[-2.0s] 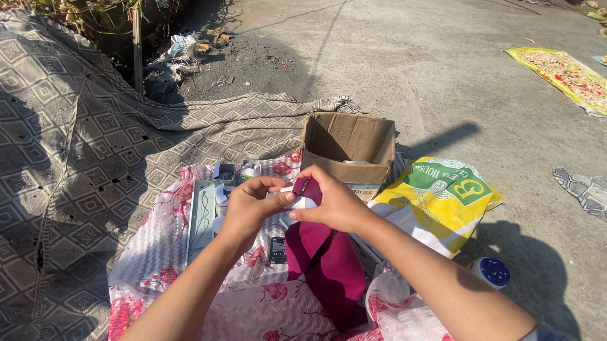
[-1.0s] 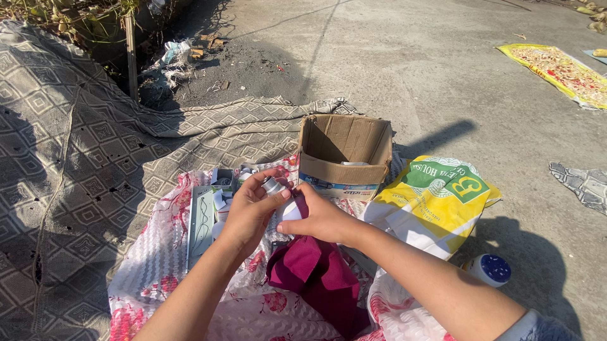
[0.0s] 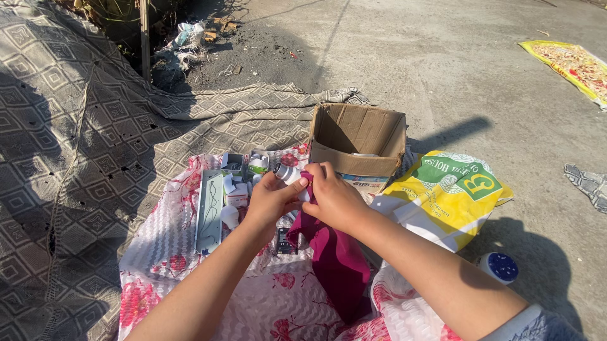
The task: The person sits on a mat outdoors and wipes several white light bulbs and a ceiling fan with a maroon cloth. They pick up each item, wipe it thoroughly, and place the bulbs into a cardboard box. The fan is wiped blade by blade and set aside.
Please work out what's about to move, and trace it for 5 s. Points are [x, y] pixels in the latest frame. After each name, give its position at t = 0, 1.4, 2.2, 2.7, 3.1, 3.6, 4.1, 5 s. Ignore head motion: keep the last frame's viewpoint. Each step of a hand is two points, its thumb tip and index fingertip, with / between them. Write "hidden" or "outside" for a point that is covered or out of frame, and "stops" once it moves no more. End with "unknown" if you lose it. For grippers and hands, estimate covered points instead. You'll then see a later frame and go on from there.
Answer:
white light bulb: [294, 181] [299, 167] [305, 174] [306, 172] [307, 178] [308, 181] [313, 179] [291, 184]
maroon cloth: [334, 252] [325, 245] [326, 241] [327, 240] [325, 244] [327, 249] [331, 249] [334, 280]
left hand: [302, 183]/[296, 182] [304, 176]/[298, 168] [288, 168]/[292, 166] [304, 175]/[297, 171] [292, 170]/[307, 189] [293, 163]/[311, 179] [296, 165]/[318, 184] [289, 172]/[293, 186]
right hand: [305, 206]/[312, 170] [314, 162]/[312, 153] [322, 158]/[317, 155] [320, 156]/[322, 152] [314, 161]/[310, 157] [329, 151]/[314, 155] [338, 149]/[321, 158] [318, 271]/[318, 248]

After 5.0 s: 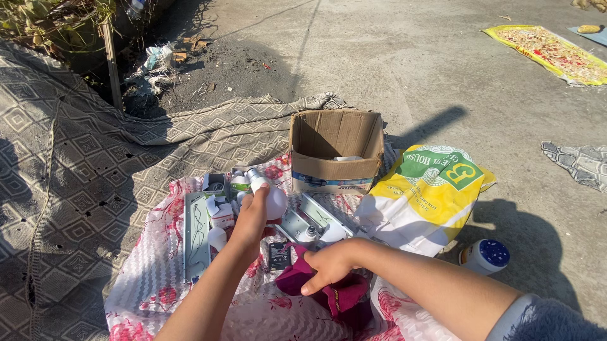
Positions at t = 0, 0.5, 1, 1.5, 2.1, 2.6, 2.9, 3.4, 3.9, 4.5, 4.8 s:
white light bulb: [268, 197] [324, 187] [342, 153] [358, 155] [323, 158] stops
white light bulb: [217, 239] [217, 239] [217, 239] [217, 239] [217, 239] [217, 239] [217, 239] [219, 237] [221, 236] [241, 224] [257, 218]
maroon cloth: [327, 287] [338, 273] [338, 273] [338, 273] [338, 273] [338, 273] [338, 273] [338, 273] [338, 273] [333, 278] [340, 280]
left hand: [264, 186]/[271, 198] [324, 197]/[316, 191] [325, 215]/[313, 175] [311, 201]/[318, 173] [319, 201]/[321, 183] [320, 202]/[324, 183] [310, 198]/[316, 168] [214, 211]/[197, 222] [213, 215]/[191, 230] [251, 224]/[241, 209] [264, 220]/[254, 199]
right hand: [306, 282]/[305, 257] [325, 208]/[324, 170] [339, 164]/[346, 138] [351, 158]/[361, 143] [321, 167]/[326, 147] [322, 175]/[330, 151] [320, 156]/[320, 148] [245, 221]/[240, 217] [221, 259]/[234, 251] [291, 255]/[302, 238] [327, 254]/[331, 250]

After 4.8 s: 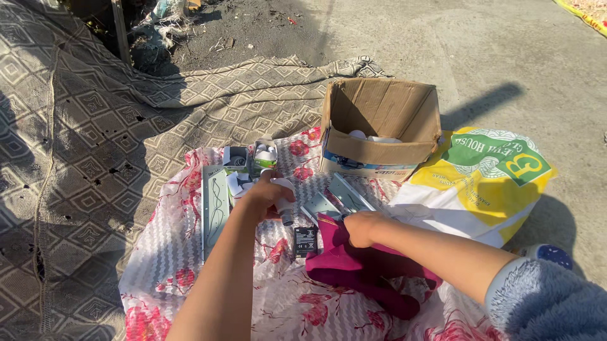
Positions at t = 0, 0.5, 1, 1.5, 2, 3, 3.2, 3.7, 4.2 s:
white light bulb: [283, 197] [324, 173] [341, 181] [319, 204] [322, 206] [325, 202] [332, 211] [329, 208] [338, 205]
maroon cloth: [365, 265] [385, 210] [369, 227] [364, 254] [353, 251] [368, 290] [367, 288] [365, 287] [371, 283]
left hand: [292, 200]/[281, 177] [340, 193]/[319, 155] [323, 170]/[332, 181] [297, 178]/[309, 200] [297, 174]/[299, 195] [316, 174]/[321, 210] [325, 186]/[323, 207] [319, 182]/[326, 206] [328, 180]/[325, 197]
right hand: [356, 239]/[359, 234] [433, 146]/[417, 153] [372, 213]/[354, 166] [356, 227]/[340, 177] [347, 217]/[342, 203] [343, 229]/[338, 193] [343, 242]/[340, 199] [342, 239]/[338, 197] [354, 240]/[350, 194]

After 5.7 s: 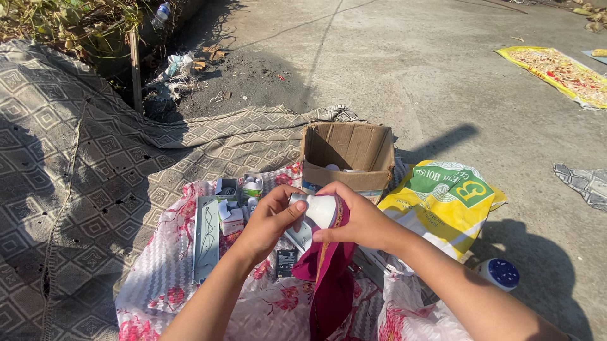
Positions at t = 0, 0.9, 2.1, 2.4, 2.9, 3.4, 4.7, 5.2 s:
white light bulb: [318, 209] [301, 195] [325, 197] [322, 201] [321, 206] [287, 200] [290, 218] [306, 202]
maroon cloth: [328, 270] [316, 261] [338, 256] [339, 256] [339, 258] [341, 245] [316, 243] [324, 242]
left hand: [302, 203]/[304, 201] [301, 198]/[302, 180] [318, 197]/[321, 206] [309, 188]/[324, 210] [304, 188]/[320, 206] [276, 186]/[292, 199] [292, 199]/[300, 205] [291, 186]/[312, 203]
right hand: [316, 239]/[317, 200] [317, 215]/[317, 179] [337, 176]/[331, 174] [338, 178]/[330, 170] [337, 177]/[329, 171] [352, 167]/[338, 162] [323, 192]/[307, 186] [342, 180]/[330, 181]

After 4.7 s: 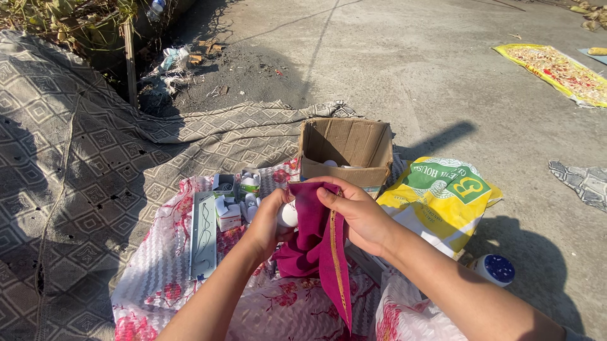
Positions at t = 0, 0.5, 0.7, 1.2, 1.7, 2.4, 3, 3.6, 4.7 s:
white light bulb: [289, 214] [305, 198] [302, 196] [295, 199] [293, 200] [272, 176] [297, 192] [356, 153] [356, 168]
maroon cloth: [316, 239] [323, 238] [315, 253] [310, 255] [309, 254] [304, 232] [325, 279] stops
left hand: [291, 195]/[299, 200] [290, 182]/[312, 199] [289, 187]/[301, 196] [282, 181]/[298, 188] [291, 181]/[294, 183] [282, 180]/[271, 170] [291, 185]/[278, 182] [337, 214]/[319, 186] [323, 210]/[329, 193]
right hand: [323, 188]/[307, 182] [342, 176]/[329, 177] [314, 191]/[305, 180] [303, 197]/[298, 175] [306, 202]/[301, 186] [318, 197]/[306, 186] [315, 237]/[323, 193] [347, 163]/[360, 158] [348, 174]/[362, 166]

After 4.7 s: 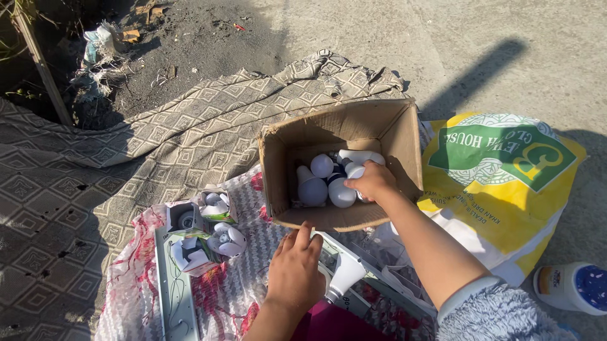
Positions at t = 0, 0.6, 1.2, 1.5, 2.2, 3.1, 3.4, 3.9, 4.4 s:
white light bulb: [356, 172] [354, 175] [342, 178] [342, 178] [342, 178] [342, 178] [342, 178] hidden hidden
white folding fan-blade bulb: [226, 241] [226, 241] [226, 241] [226, 241] [244, 246] [240, 296] [222, 303] [223, 312] outside
maroon cloth: [337, 324] [337, 324] [337, 324] [337, 324] [337, 324] [337, 324] [372, 338] [341, 339] outside
left hand: [311, 270]/[316, 240] [310, 275]/[318, 250] [258, 320]/[253, 307] [243, 327]/[241, 310] [230, 335]/[229, 317] outside/[229, 277] outside/[213, 289] outside/[207, 308] outside
right hand: [345, 185]/[364, 165] [356, 179]/[363, 165] [263, 264]/[252, 257] [269, 290]/[254, 281] [253, 255]/[248, 237] [259, 301]/[252, 278] outside outside outside

